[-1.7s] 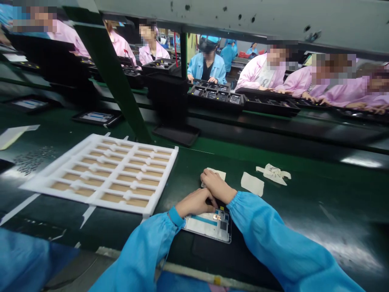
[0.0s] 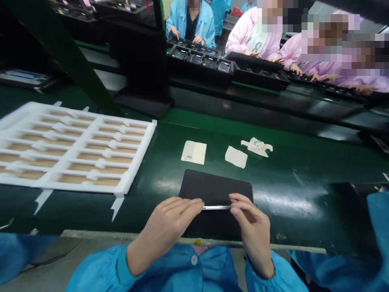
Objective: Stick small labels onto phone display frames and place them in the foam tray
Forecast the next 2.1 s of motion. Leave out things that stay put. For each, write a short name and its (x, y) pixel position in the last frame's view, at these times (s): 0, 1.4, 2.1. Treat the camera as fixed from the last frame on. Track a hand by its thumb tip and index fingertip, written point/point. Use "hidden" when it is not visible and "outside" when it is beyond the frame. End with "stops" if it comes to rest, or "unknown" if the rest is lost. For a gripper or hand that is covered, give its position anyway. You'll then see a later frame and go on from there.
phone display frame with yellow tab: (210, 208) (201, 212) (202, 206)
right hand: (230, 204)/(229, 207) (209, 215)/(201, 213) (209, 215)/(200, 207)

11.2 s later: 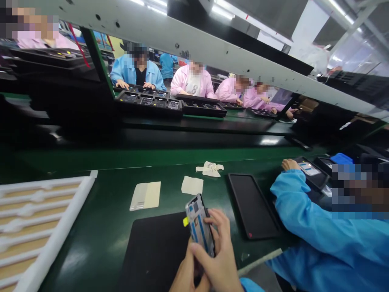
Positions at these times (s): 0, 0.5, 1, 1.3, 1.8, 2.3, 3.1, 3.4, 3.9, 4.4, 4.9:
phone display frame with yellow tab: (200, 228) (158, 272) (147, 280) (145, 283) (136, 252) (137, 253) (151, 249) (156, 249) (161, 245) (163, 246) (154, 246)
shallow black plastic tray: (253, 205) (253, 210) (175, 176) (125, 154) (117, 157) stops
left hand: (216, 265)/(205, 228) (150, 267)/(159, 246) (135, 276)/(150, 256) (132, 287)/(148, 269) (142, 240)/(135, 250) (144, 235)/(136, 248) (145, 253)/(151, 250) (152, 257)/(157, 242) (150, 255)/(156, 248) (159, 249)/(162, 246) (152, 254)/(161, 244)
right hand: (194, 246)/(207, 215) (250, 225)/(253, 216) unknown

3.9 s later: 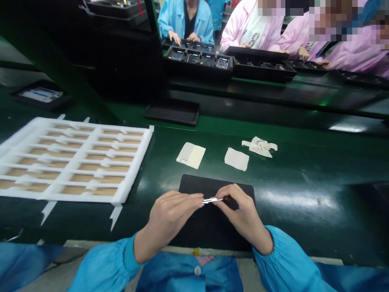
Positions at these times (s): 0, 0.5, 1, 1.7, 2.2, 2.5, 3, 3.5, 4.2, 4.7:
phone display frame with yellow tab: (208, 200) (210, 202) (201, 199) (177, 202) (178, 201) (178, 201) (186, 200) (203, 204) (192, 215) (193, 218)
left hand: (199, 204)/(205, 202) (206, 203)/(209, 201) (202, 205)/(208, 199) (187, 186)/(187, 186) (187, 187)/(188, 187) (187, 186)/(187, 187) (188, 195)/(194, 196) (188, 209)/(202, 203) (192, 217)/(196, 213) (191, 219)/(196, 217)
right hand: (217, 200)/(219, 201) (219, 200)/(213, 202) (221, 204)/(206, 198) (181, 159)/(179, 162) (183, 155)/(181, 158) (179, 149)/(184, 152) (211, 179)/(218, 178) (219, 203)/(221, 203) (207, 216)/(196, 214) (210, 227)/(196, 219)

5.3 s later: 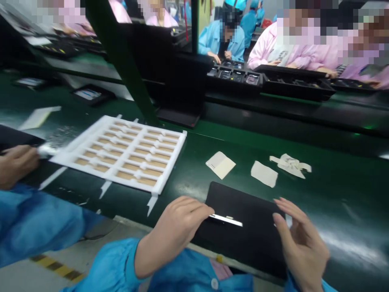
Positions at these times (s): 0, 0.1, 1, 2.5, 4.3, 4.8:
phone display frame with yellow tab: (214, 217) (201, 209) (211, 211) (88, 156) hidden hidden
left hand: (205, 216)/(214, 214) (193, 212)/(203, 208) (211, 209)/(215, 208) (91, 146)/(87, 149) unknown
right hand: (273, 218)/(276, 210) (269, 217)/(269, 211) (227, 222)/(218, 213) (266, 207)/(262, 204) unknown

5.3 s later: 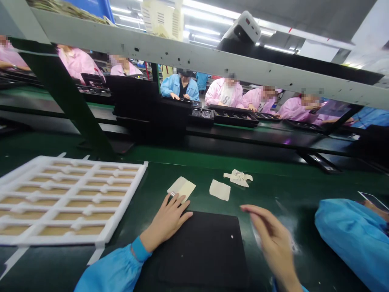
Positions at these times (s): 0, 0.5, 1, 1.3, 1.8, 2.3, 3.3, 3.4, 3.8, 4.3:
left hand: (190, 213)/(191, 203) (197, 208)/(196, 195) (225, 220)/(228, 209) (222, 213)/(227, 208) (232, 207)/(233, 194) (236, 195)/(234, 184) (236, 195)/(233, 185) (236, 194)/(233, 186) (229, 181)/(229, 183) (228, 184)/(231, 180)

